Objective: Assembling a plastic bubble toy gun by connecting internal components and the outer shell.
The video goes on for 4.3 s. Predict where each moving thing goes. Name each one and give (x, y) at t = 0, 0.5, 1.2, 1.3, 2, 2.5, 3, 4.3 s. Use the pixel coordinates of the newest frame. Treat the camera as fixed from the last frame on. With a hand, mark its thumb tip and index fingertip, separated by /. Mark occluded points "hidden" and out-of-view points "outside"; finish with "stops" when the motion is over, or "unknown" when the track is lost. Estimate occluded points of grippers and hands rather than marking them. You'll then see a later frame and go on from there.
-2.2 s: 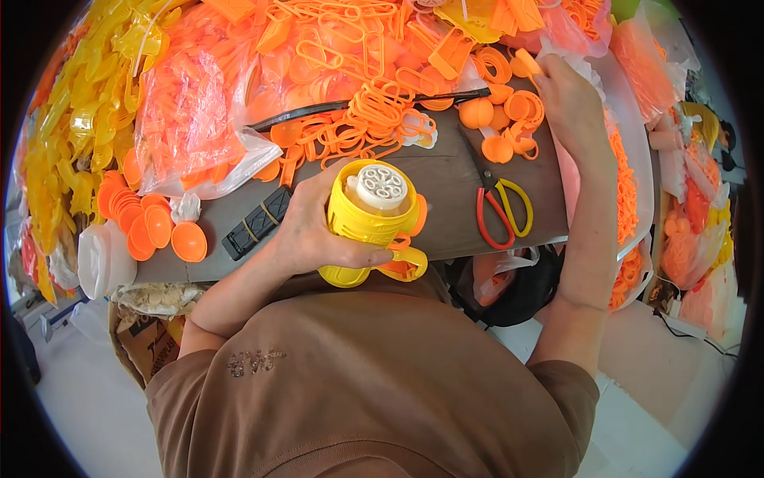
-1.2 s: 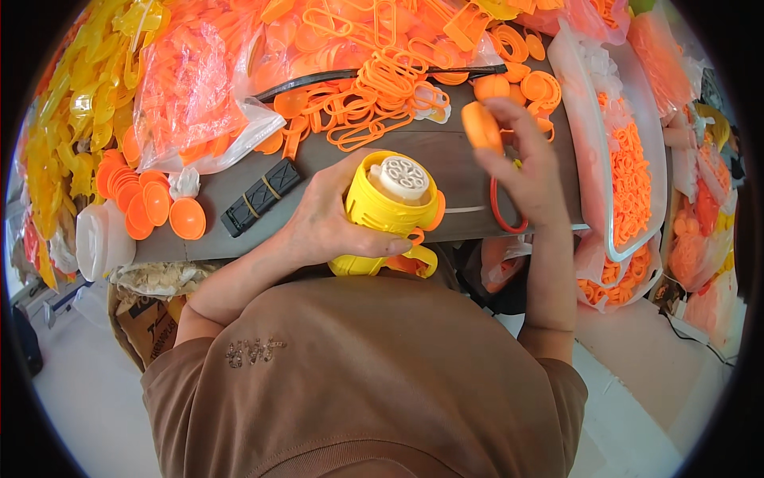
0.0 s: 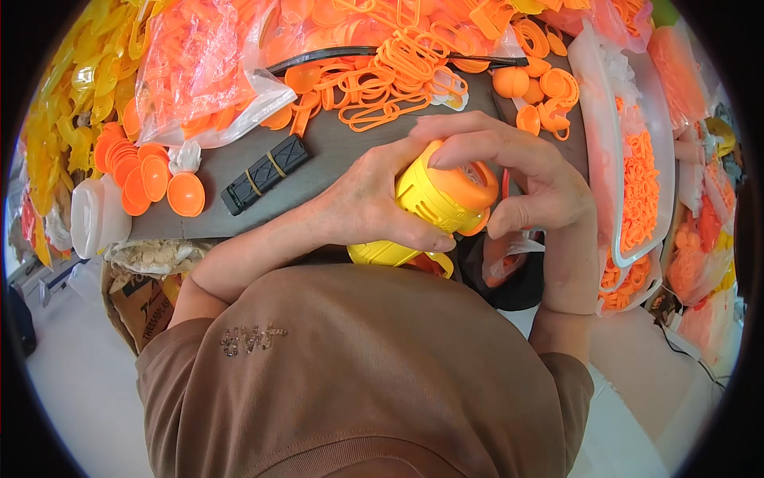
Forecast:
yellow bubble gun body: (427, 203) (421, 209) (402, 202) (404, 202) (451, 194) (396, 192) (433, 160) (407, 202)
orange nozzle ring: (466, 177) (455, 183) (427, 160) (428, 164) (505, 188) (499, 233) (517, 166) hidden
left hand: (447, 243)/(464, 162) (437, 248)/(456, 181) (428, 223)/(431, 135) (426, 228)/(430, 140) (450, 245)/(459, 120) (373, 210)/(361, 126) (409, 182)/(387, 104) (362, 247)/(414, 167)
right hand: (486, 230)/(442, 170) (487, 222)/(435, 166) (429, 216)/(441, 156) (430, 216)/(451, 160) (478, 220)/(477, 129) (446, 278)/(493, 176) (518, 190)/(499, 133) (405, 278)/(390, 177)

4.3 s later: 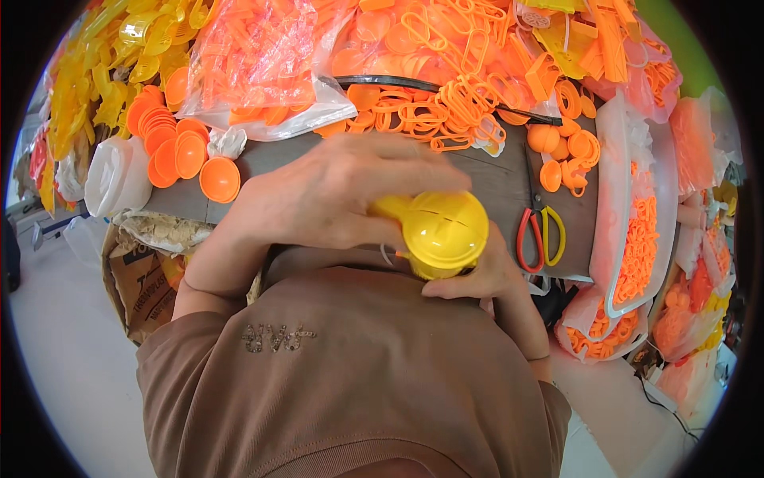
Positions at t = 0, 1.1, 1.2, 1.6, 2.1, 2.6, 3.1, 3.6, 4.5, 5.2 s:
yellow bubble gun body: (442, 233) (416, 207) (413, 207) (375, 220) (383, 222) (425, 204) (352, 151) (442, 212) (448, 221) (431, 199)
orange nozzle ring: hidden hidden hidden hidden hidden hidden hidden hidden (520, 246) (510, 218)
left hand: (400, 267)/(463, 206) (400, 214)/(414, 143) (394, 216)/(413, 145) (342, 234)/(383, 175) (351, 234)/(385, 200) (386, 209)/(373, 98) (485, 259)/(461, 213) (385, 211)/(381, 157) (430, 255)/(424, 167) (409, 196)/(395, 157)
right hand: (424, 301)/(424, 206) (399, 215)/(448, 174) (399, 214)/(447, 175) (388, 217)/(416, 189) (390, 222)/(416, 192) (400, 241)/(438, 169) (401, 249)/(426, 183) (438, 269)/(441, 186) (488, 267)/(498, 204) (479, 224)/(492, 181)

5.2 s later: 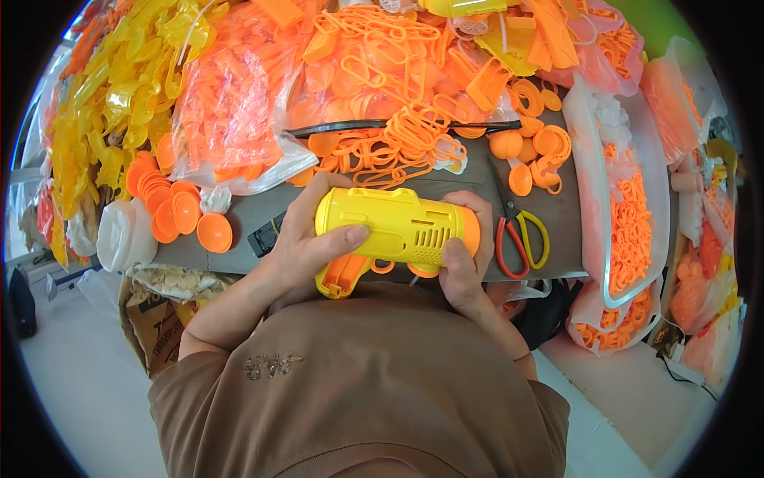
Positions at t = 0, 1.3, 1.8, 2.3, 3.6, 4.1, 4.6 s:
yellow bubble gun body: (392, 227) (442, 222) (427, 222) (415, 225) (366, 330) (385, 249) (412, 240)
orange nozzle ring: (470, 232) (509, 220) (496, 217) (487, 217) hidden (464, 241) (482, 244)
large orange dome cap: (215, 232) (215, 232) (215, 232) (209, 225) (307, 332) (317, 256) (357, 231)
left hand: (365, 228)/(355, 193) (167, 186)/(166, 181) (202, 229)/(184, 242) (201, 226)/(199, 240) (346, 248)/(402, 260) (332, 170)/(380, 210) (333, 186)/(320, 177)
right hand: (441, 242)/(453, 198) (514, 232)/(493, 198) (496, 230)/(479, 191) (486, 230)/(469, 188) (432, 370)/(433, 328) (467, 269)/(460, 206) (466, 256)/(467, 212)

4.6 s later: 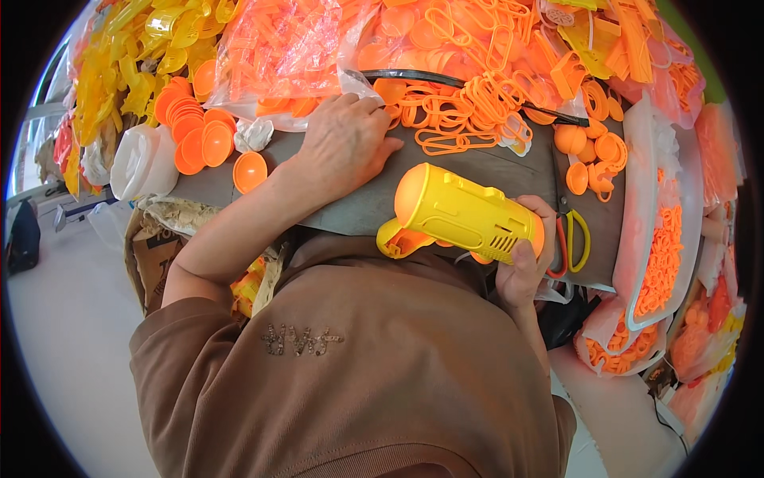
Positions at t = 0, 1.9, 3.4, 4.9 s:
yellow bubble gun body: (466, 215) (450, 209) (464, 184) (383, 121)
orange nozzle ring: (536, 235) (522, 214) (543, 195) (363, 41)
large orange dome cap: (407, 194) hidden (399, 166) hidden
small orange top trim piece: hidden (448, 171) (463, 146) hidden
left hand: (390, 141)/(378, 128) (429, 182)/(450, 157) (435, 212)/(446, 146) (375, 129)/(388, 81)
right hand: (521, 244)/(524, 199) (488, 221)/(509, 173) (546, 180)/(523, 157) (569, 186)/(578, 180)

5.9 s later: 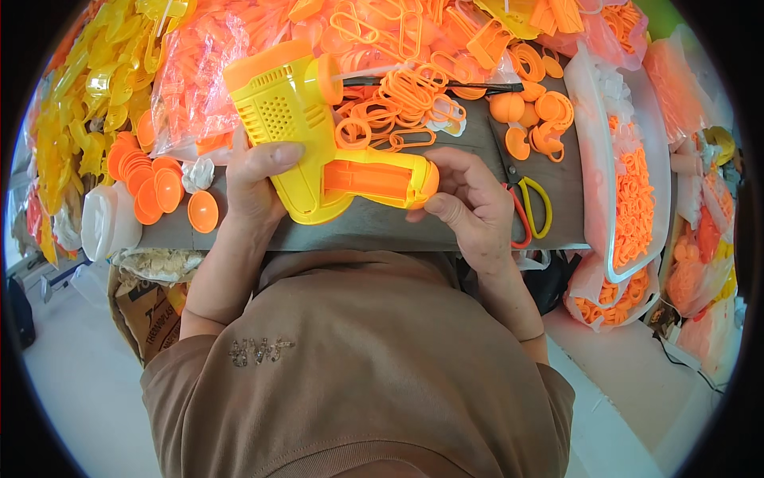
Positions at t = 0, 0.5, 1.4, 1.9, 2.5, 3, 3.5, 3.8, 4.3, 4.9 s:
yellow bubble gun body: (292, 137) (305, 176) (436, 197) (399, 190) (396, 201) (385, 198) (375, 198) (376, 199) (397, 201) (392, 195)
orange nozzle ring: (267, 62) (291, 81) (493, 192) (463, 178) (463, 199) hidden hidden hidden (461, 203) (457, 193)
small orange top trim piece: hidden hidden (418, 160) (386, 154) (390, 168) (391, 160) (395, 157) (393, 165) (391, 165) (386, 160)
small orange end cap: (429, 179) (429, 275) hidden hidden hidden hidden hidden hidden hidden hidden
orange oval loop: hidden hidden hidden (401, 141) (399, 141) (399, 195) (380, 202) (375, 207) (378, 203) (374, 200)
orange oval loop: hidden hidden hidden hidden hidden hidden hidden hidden (448, 108) (460, 133)
left hand: (286, 148)/(309, 86) (283, 205)/(345, 135) (427, 233)/(421, 169) (368, 213)/(350, 167) (366, 224)/(350, 176) (373, 221)/(356, 172) (372, 214)/(362, 173) (357, 202)/(362, 177) (369, 225)/(352, 170) (368, 222)/(346, 172)
right hand: (423, 202)/(425, 159) (419, 291)/(413, 233) (467, 207)/(476, 160) (443, 192)/(461, 148) (434, 146)/(435, 135) (429, 187)/(424, 182) (409, 195)/(401, 190) (404, 203)/(393, 199) (465, 130)/(474, 110) (467, 150)/(478, 139)

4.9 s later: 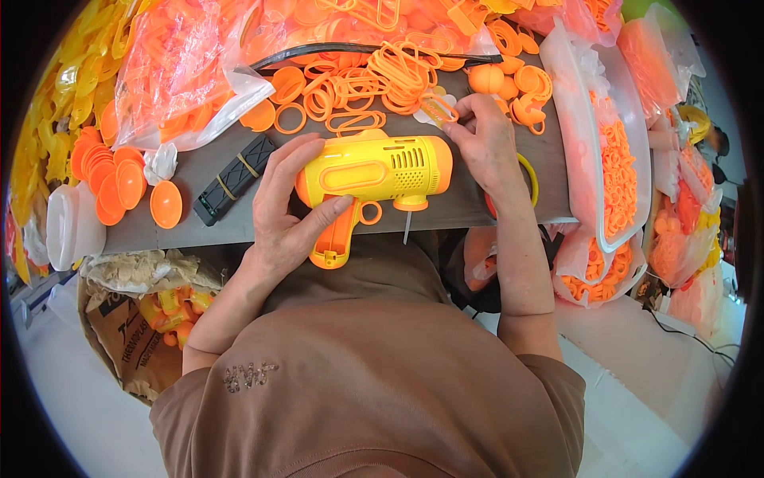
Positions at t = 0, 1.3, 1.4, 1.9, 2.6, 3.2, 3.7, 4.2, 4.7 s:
yellow bubble gun body: (372, 170) (395, 174) (395, 174) (395, 174) (395, 174) (365, 175) (352, 174) stops
orange oval loop: (438, 109) (424, 126) stops
yellow BUBBLE sticker: hidden hidden (416, 185) (401, 192) (373, 267) (417, 159) (362, 177) stops
left hand: (347, 201)/(321, 147) (351, 192)/(346, 138) (348, 157)/(381, 158) (356, 173)/(374, 190) (373, 266)/(388, 211) (317, 207)/(329, 180) (322, 209)/(338, 183) (323, 207)/(335, 175) (318, 206)/(348, 182)
right hand: (447, 126)/(457, 114) (504, 154)/(514, 136) (452, 201)/(457, 195) (421, 214)/(426, 206) (394, 278)/(390, 265) (438, 169)/(440, 146) (389, 185)/(380, 152) (390, 185)/(383, 142) (388, 191)/(382, 157)

